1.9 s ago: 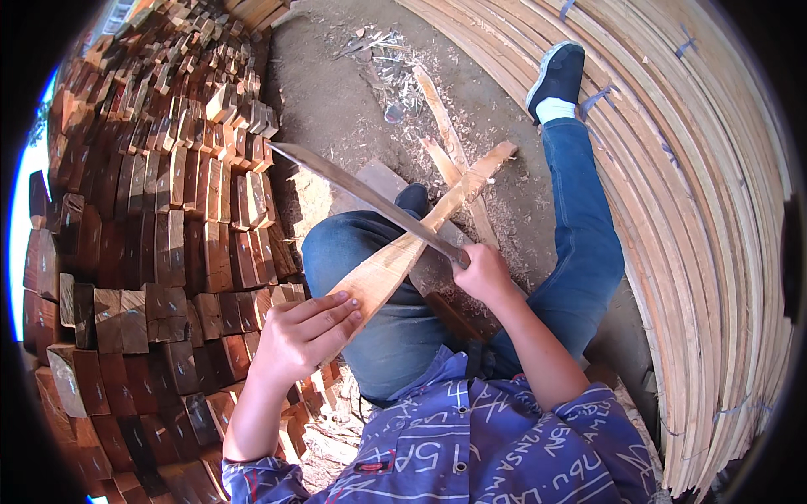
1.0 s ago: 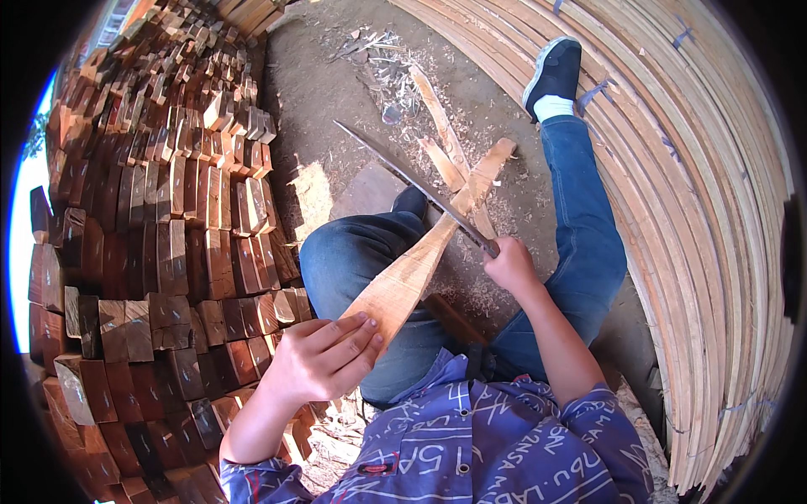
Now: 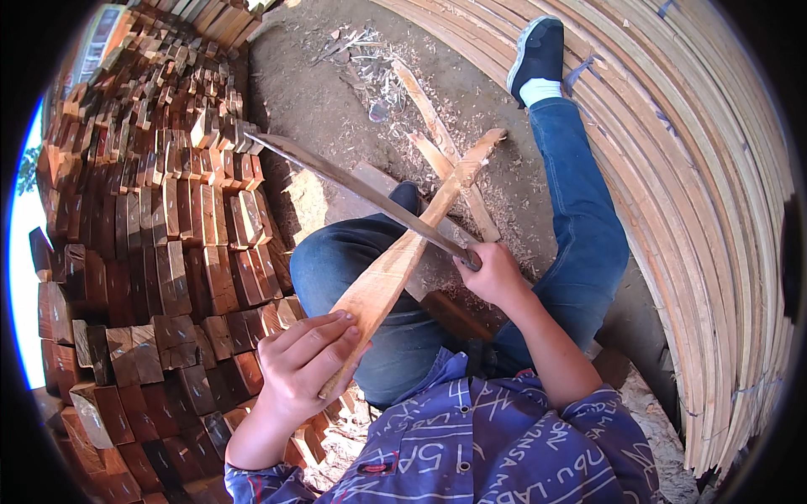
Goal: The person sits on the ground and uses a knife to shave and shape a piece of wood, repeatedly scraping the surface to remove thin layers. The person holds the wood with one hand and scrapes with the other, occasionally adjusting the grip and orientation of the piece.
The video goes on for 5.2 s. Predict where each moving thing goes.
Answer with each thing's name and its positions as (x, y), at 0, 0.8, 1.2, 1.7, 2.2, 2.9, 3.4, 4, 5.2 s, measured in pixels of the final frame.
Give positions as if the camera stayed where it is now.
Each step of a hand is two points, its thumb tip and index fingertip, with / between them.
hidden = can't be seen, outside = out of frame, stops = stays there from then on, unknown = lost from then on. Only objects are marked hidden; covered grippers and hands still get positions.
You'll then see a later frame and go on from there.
paddle-shaped piece of light wood: (411, 246) (388, 217) (345, 213) (321, 182) (331, 125) (376, 82) (379, 88) (369, 115) (389, 74)
long machete with wooden handle: (388, 207) (397, 177) (425, 172) (444, 192) (453, 136) (471, 104) (466, 85) (446, 95) (483, 94)
left hand: (359, 348)/(350, 336) (325, 291)/(311, 277) (292, 251)/(285, 250) (266, 178)/(257, 173) (306, 85)/(285, 66) (367, 13)/outside (368, 20)/(329, 1) (349, 57)/(317, 38) outside
right hand: (456, 265)/(463, 261) (456, 241)/(467, 243) (470, 241)/(482, 244) (487, 244)/(479, 269) (483, 165)/(482, 196) (495, 139)/(482, 176) (495, 135)/(475, 173) (482, 150)/(468, 186) (517, 135)/(499, 180)

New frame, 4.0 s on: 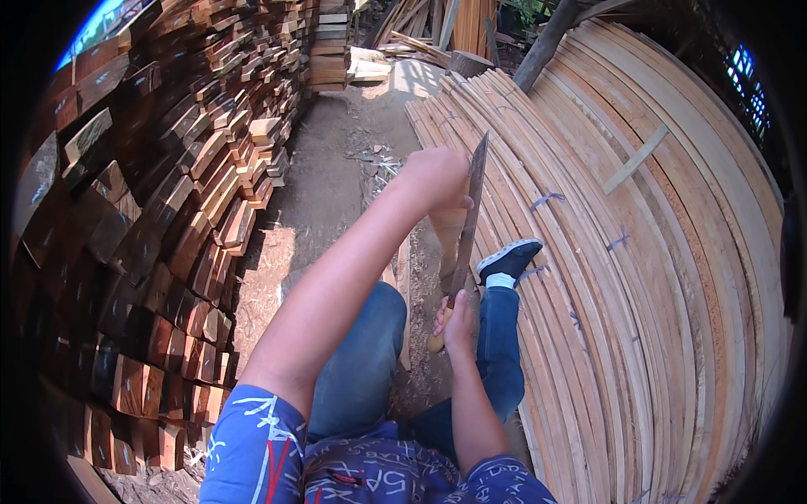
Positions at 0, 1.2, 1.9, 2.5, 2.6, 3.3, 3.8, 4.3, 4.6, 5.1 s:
paddle-shaped piece of light wood: (449, 236) (472, 225) (477, 235) (478, 235) (473, 232) (467, 232) (470, 235) (458, 234) stops
long machete with wooden handle: (464, 249) (487, 259) (491, 267) (485, 272) (486, 268) (482, 265) (475, 279) (465, 262) (460, 271) (463, 276)
left hand: (465, 206)/(456, 183) (501, 194)/(488, 167) (505, 202)/(497, 178) (501, 202)/(487, 178) (498, 200)/(485, 177) (490, 197)/(477, 173) (494, 212)/(473, 182) (470, 200)/(446, 171) (474, 197)/(453, 168) (485, 205)/(462, 173)
right hand: (466, 289)/(443, 307) (492, 287)/(469, 308) (498, 293)/(474, 315) (492, 299)/(470, 320) (496, 297)/(473, 319) (492, 297)/(470, 320) (474, 311)/(463, 333) (450, 310)/(453, 322) (447, 318)/(450, 329) (449, 320)/(452, 333)

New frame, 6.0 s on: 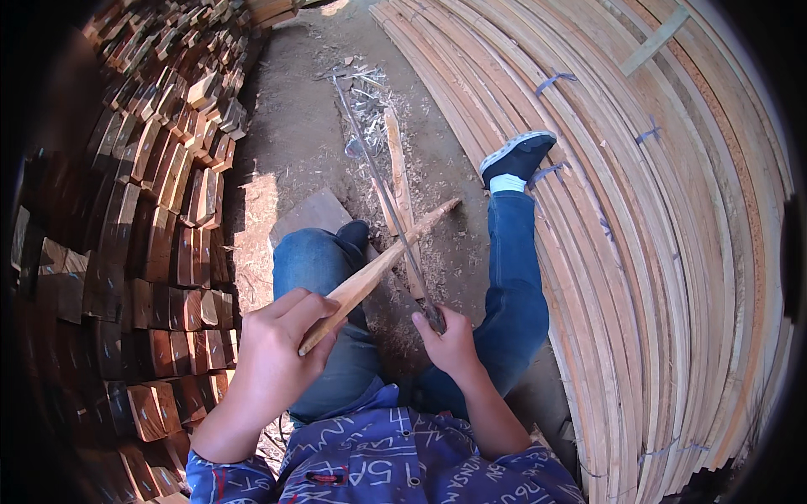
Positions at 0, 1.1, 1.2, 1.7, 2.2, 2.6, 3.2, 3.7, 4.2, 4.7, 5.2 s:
paddle-shaped piece of light wood: (385, 262) (377, 275) (369, 275) (361, 273) (356, 277) (370, 263) (361, 264) (341, 263) (342, 267) (342, 263) (344, 261)
long machete with wooden handle: (392, 215) (353, 249) (347, 252) (333, 245) (327, 258) (358, 245) (351, 242) (322, 241) (308, 251) (352, 228) (369, 222)
left hand: (333, 321)/(325, 310) (308, 358)/(300, 345) (295, 352)/(287, 340) (293, 345)/(283, 337) (295, 341)/(287, 329) (303, 337)/(293, 324) (293, 334)/(282, 325) (257, 309)/(250, 310) (265, 310)/(256, 311) (252, 312)/(244, 308) (254, 305)/(246, 303)
right hand: (415, 312)/(421, 314) (400, 311)/(410, 315) (394, 315)/(403, 319) (392, 315)/(401, 313) (400, 317)/(408, 308) (420, 306)/(429, 294) (404, 308)/(413, 308) (373, 306)/(381, 303) (381, 305)/(390, 299) (400, 287)/(407, 283) (417, 279)/(421, 273)

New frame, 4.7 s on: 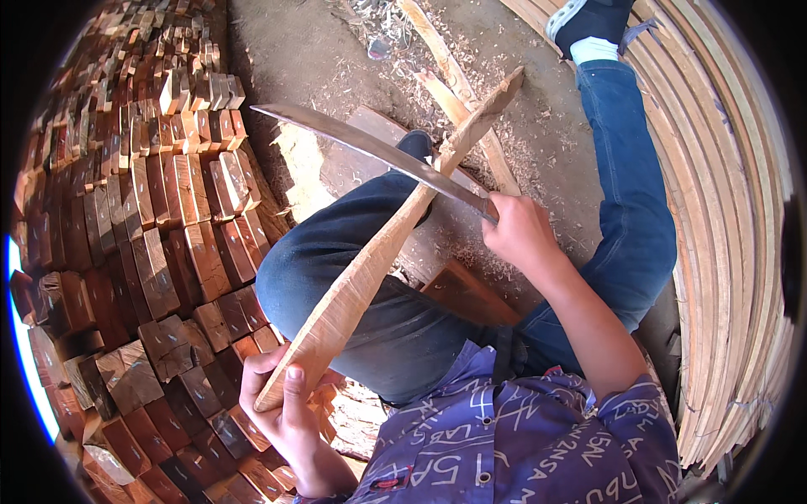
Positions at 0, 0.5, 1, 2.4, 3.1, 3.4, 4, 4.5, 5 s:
paddle-shaped piece of light wood: (391, 239) (392, 235) (390, 236) (442, 262) (453, 222) (437, 224) (445, 217) (444, 220) (441, 201)
long machete with wooden handle: (398, 160) (419, 143) (415, 148) (374, 226) (416, 158) (394, 170) (395, 156) (402, 149) (434, 123)
left hand: (291, 368)/(284, 355) (288, 361)/(283, 351) (286, 356)/(282, 347) (387, 417)/(383, 420) (389, 412)/(395, 413) (369, 402)/(370, 396) (363, 410)/(369, 400) (356, 405)/(360, 396) (348, 398)/(350, 392)
right hand: (485, 222)/(493, 213) (505, 203)/(509, 193) (491, 222)/(498, 211) (504, 259)/(513, 246) (511, 249)/(522, 248) (508, 241)/(515, 230) (499, 245)/(508, 233) (492, 237)/(496, 229) (517, 196)/(524, 198)

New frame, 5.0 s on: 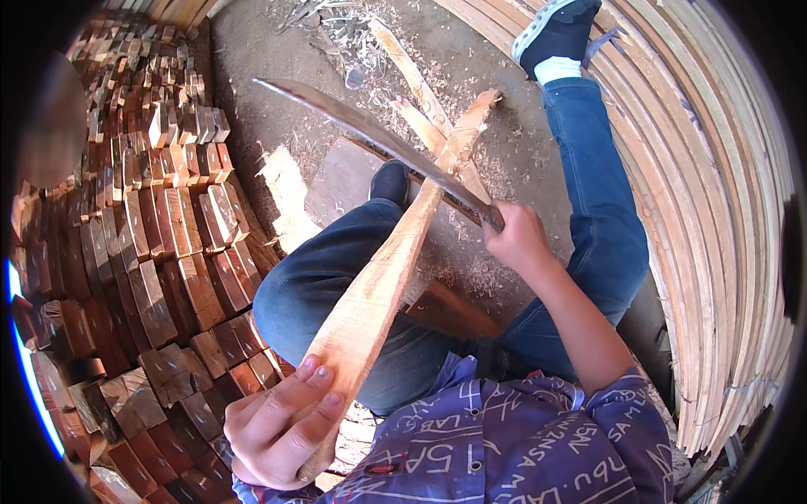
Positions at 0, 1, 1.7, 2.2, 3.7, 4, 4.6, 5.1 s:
paddle-shaped piece of light wood: (409, 234) (393, 32) (365, 15) (391, 32) (418, 250) (416, 245) (410, 229) (415, 232)
long machete with wooden handle: (407, 156) (598, 267) (558, 241) (568, 246) (345, 196) (347, 183) (355, 182) (357, 179)
right hand: (487, 219)/(494, 220) (566, 338)/(572, 344) (555, 302)/(547, 324) (579, 295)/(551, 321) (448, 267)/(468, 273) (437, 267)/(456, 276) (446, 244)/(469, 254) (443, 245)/(468, 260)

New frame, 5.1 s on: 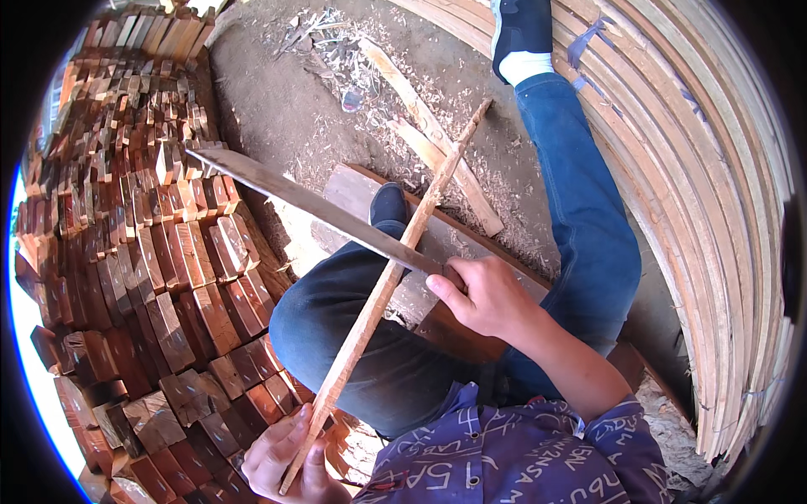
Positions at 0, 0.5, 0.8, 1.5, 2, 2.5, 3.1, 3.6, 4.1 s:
paddle-shaped piece of light wood: (390, 277) (387, 273) (383, 276) (384, 279) (386, 273) (374, 275) (367, 281) (360, 296) (370, 327)
long machete with wooden handle: (340, 220) (355, 217) (336, 218) (385, 180) (392, 183) (331, 209) (364, 192) (308, 259) (313, 282)
left hand: (323, 439)/(299, 421) (311, 433)/(291, 415) (308, 427)/(289, 413) (313, 434)/(293, 420) (299, 434)/(278, 418) (266, 437)/(255, 416) (263, 421)/(258, 403) (265, 420)/(262, 400) (308, 417)/(309, 402)
right hand: (427, 282)/(459, 292) (433, 262)/(466, 267) (427, 272)/(454, 279) (450, 239)/(480, 251) (447, 254)/(479, 261) (406, 279)/(437, 286) (429, 255)/(454, 262) (393, 295)/(427, 290) (393, 329)/(424, 323)

